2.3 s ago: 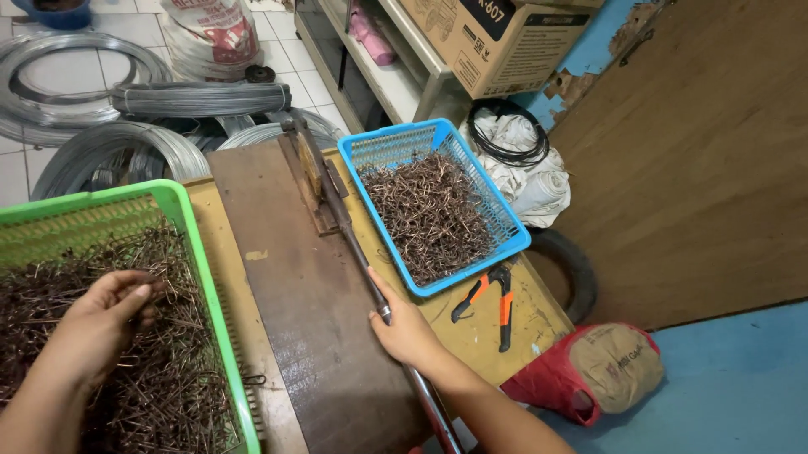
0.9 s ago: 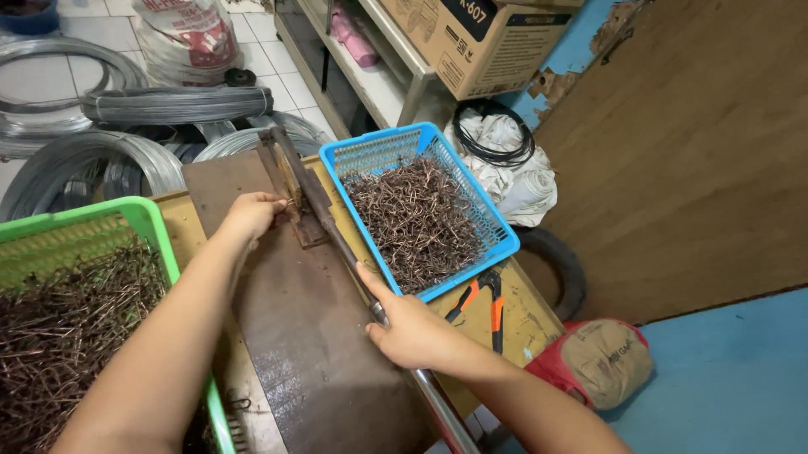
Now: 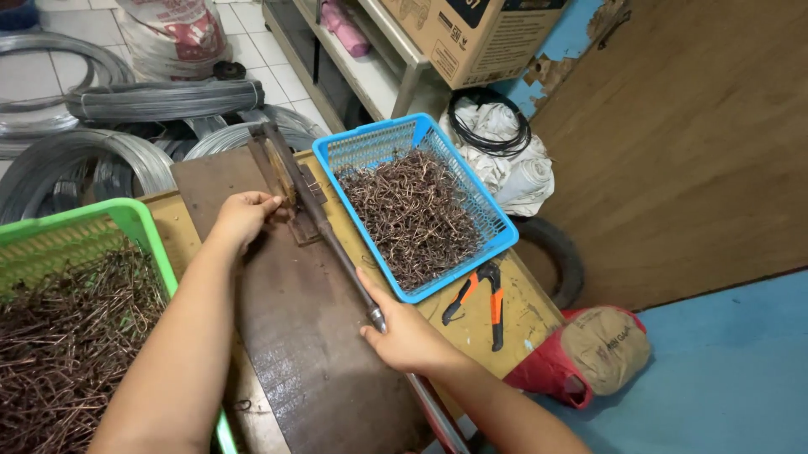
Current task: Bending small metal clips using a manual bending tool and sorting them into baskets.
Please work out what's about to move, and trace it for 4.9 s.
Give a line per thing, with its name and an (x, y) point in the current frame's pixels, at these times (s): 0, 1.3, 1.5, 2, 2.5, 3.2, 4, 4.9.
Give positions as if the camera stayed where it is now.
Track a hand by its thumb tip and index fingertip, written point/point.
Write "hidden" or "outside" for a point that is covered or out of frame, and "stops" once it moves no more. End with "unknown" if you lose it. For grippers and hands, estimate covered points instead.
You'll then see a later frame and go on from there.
long steel bending tool lever: (351, 272) (354, 282) (358, 287) (358, 288) (361, 287) (353, 275) (353, 281) (356, 274)
small copper wire clip: (285, 199) (290, 199) (290, 199) (290, 199) (290, 199) (286, 198) (283, 198) (243, 223)
left hand: (280, 198)/(284, 205) (405, 261)/(411, 210) (407, 261)/(412, 213) (410, 266)/(413, 221) (410, 264)/(416, 220) (315, 192)/(303, 181) (275, 195)/(269, 192) (228, 221)/(228, 216)
right hand: (362, 328)/(357, 264) (359, 326)/(372, 281) (347, 332)/(371, 314) (364, 326)/(366, 310) (368, 322)/(366, 304) (366, 320)/(372, 313) (356, 326)/(376, 277) (369, 326)/(382, 268)

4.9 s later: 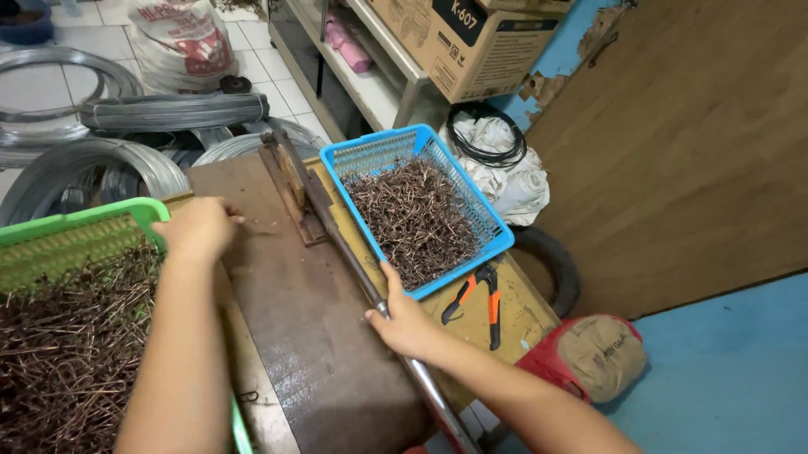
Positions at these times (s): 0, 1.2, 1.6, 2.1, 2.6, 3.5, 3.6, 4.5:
long steel bending tool lever: (356, 270) (354, 277) (353, 277) (353, 276) (354, 277) (356, 278) (358, 274) (363, 250)
small copper wire clip: hidden hidden hidden hidden hidden (212, 250) (241, 234) (289, 205)
left hand: (235, 220)/(235, 216) (176, 258)/(144, 227) (169, 333)/(146, 302) (179, 355)/(168, 331) (158, 333)/(157, 322) (194, 270)/(196, 256) (225, 245)/(217, 236) (280, 204)/(278, 201)
right hand: (368, 318)/(380, 265) (361, 320)/(358, 272) (360, 321)/(356, 273) (360, 319)/(356, 273) (361, 318)/(357, 273) (364, 332)/(363, 272) (369, 334)/(363, 273) (378, 307)/(370, 253)

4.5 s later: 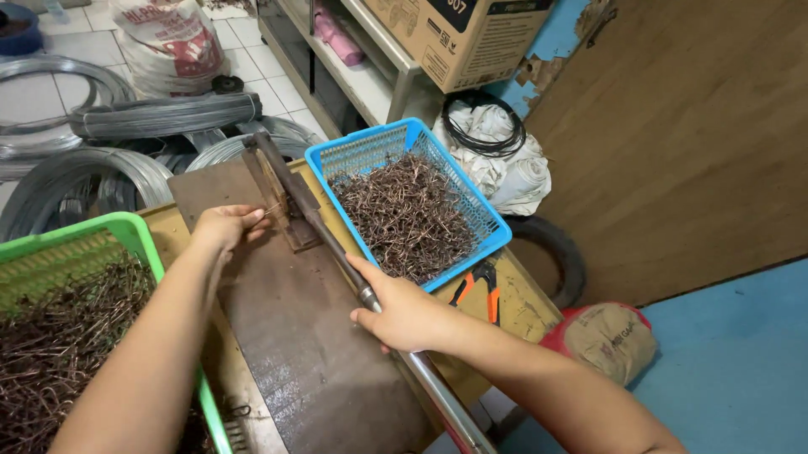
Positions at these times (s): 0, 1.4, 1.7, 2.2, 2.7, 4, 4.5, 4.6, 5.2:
long steel bending tool lever: (341, 259) (346, 284) (349, 284) (352, 289) (354, 292) (347, 280) (344, 253) (343, 253) (347, 269)
small copper wire clip: (271, 211) (283, 208) (283, 208) (283, 208) (283, 208) (277, 200) (280, 209) (281, 217) (271, 227)
left hand: (265, 209)/(263, 206) (266, 184)/(231, 181) (398, 260)/(399, 205) (406, 264)/(403, 216) (407, 265)/(406, 219) (272, 203)/(267, 200) (273, 209)/(272, 204) (274, 215)/(274, 210) (252, 228)/(254, 225)
right hand: (358, 319)/(350, 261) (360, 329)/(352, 278) (355, 323)/(357, 284) (353, 335)/(362, 305) (361, 326)/(365, 312) (354, 325)/(362, 276) (354, 311)/(366, 241) (353, 313)/(365, 242) (357, 325)/(368, 260)

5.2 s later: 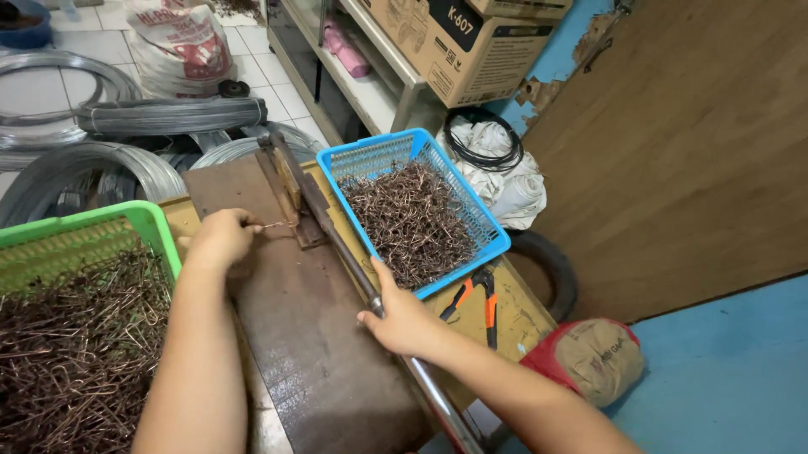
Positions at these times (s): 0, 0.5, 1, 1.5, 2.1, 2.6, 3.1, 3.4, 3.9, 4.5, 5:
long steel bending tool lever: (352, 267) (354, 281) stops
small copper wire clip: (276, 226) (266, 214) (267, 199) hidden hidden hidden hidden hidden hidden hidden hidden
small copper wire clip: hidden hidden hidden hidden hidden hidden (120, 377) (121, 339) (46, 346) (53, 333) (106, 322)
left hand: (259, 225)/(260, 223) (246, 214)/(244, 215) (246, 198)/(252, 205) (334, 115)/(322, 114) (199, 212)/(183, 188) (136, 330)/(107, 326) (120, 387)/(106, 382) (110, 346)/(119, 335) outside/(22, 287) (36, 306)/(44, 279) (89, 325)/(101, 319)
right hand: (360, 322)/(373, 260) (361, 321)/(358, 275) stops

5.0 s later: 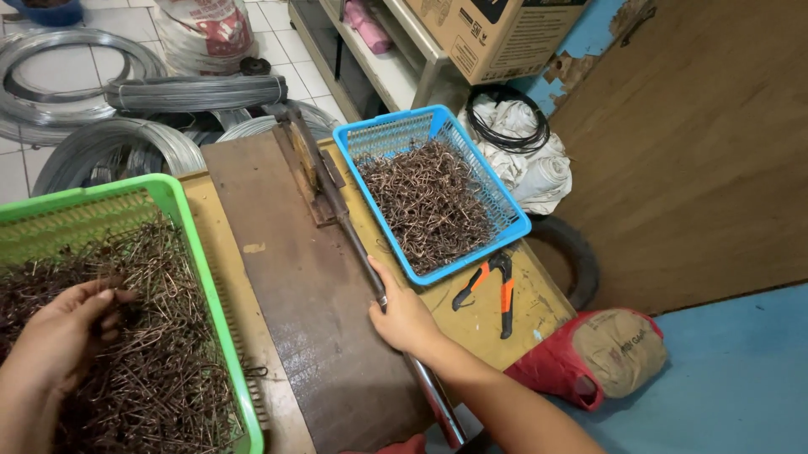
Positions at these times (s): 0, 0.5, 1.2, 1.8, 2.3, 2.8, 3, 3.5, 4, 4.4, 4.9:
long steel bending tool lever: (365, 262) (362, 262) (365, 235) (366, 243) (366, 250) (364, 251) (365, 253) (366, 254) (371, 263) (374, 271) (372, 272)
small copper wire clip: (126, 291) (148, 271) (292, 193) (306, 178) (302, 178) (305, 181) stops
left hand: (110, 293)/(121, 288) (142, 280)/(150, 274) (286, 192)/(281, 190) (301, 180)/(301, 178) (292, 179)/(288, 166) (299, 179)/(300, 189) (300, 179)/(301, 188) (395, 216)/(400, 183) (416, 249)/(425, 214) (413, 255)/(424, 219) (413, 257)/(425, 218)
right hand: (374, 303)/(369, 256) (374, 311)/(368, 256) (382, 301)/(374, 236) (377, 297)/(373, 239) (375, 301)/(373, 250) (373, 300)/(372, 248) (373, 302)/(372, 249) (379, 305)/(374, 251) (362, 314)/(381, 267) (374, 311)/(384, 285) (378, 311)/(380, 293)

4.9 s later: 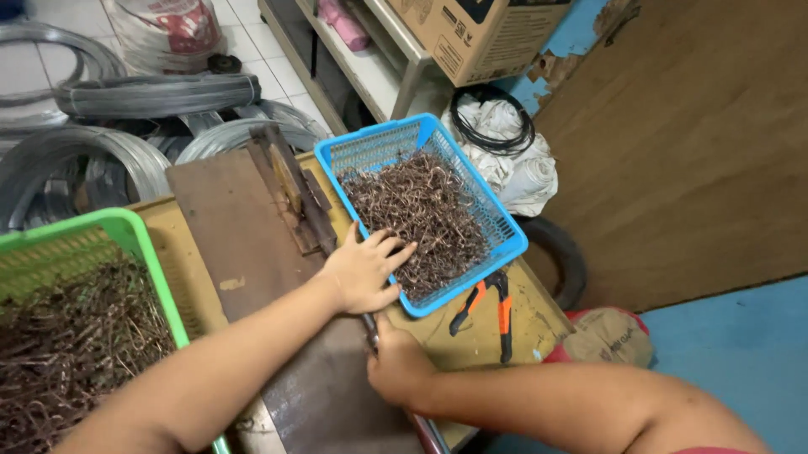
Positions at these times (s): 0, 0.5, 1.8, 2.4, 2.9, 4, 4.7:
long steel bending tool lever: (361, 305) (361, 304) (358, 291) (357, 295) (358, 302) (351, 301) (345, 295)
small copper wire clip: (290, 211) (290, 211) (290, 211) (290, 211) (290, 211) (273, 201) (277, 205)
left hand: (405, 287)/(416, 242) (402, 283)/(414, 238) (418, 262)/(408, 217) (416, 276)/(403, 230) (414, 265)/(408, 218) (267, 198)/(265, 199) (271, 205)/(268, 201)
right hand: (369, 349)/(371, 326) (368, 341)/(368, 316) (358, 341)/(373, 346) (353, 341)/(370, 341) (362, 344)/(363, 344) (354, 352)/(368, 292) (350, 358)/(362, 284)

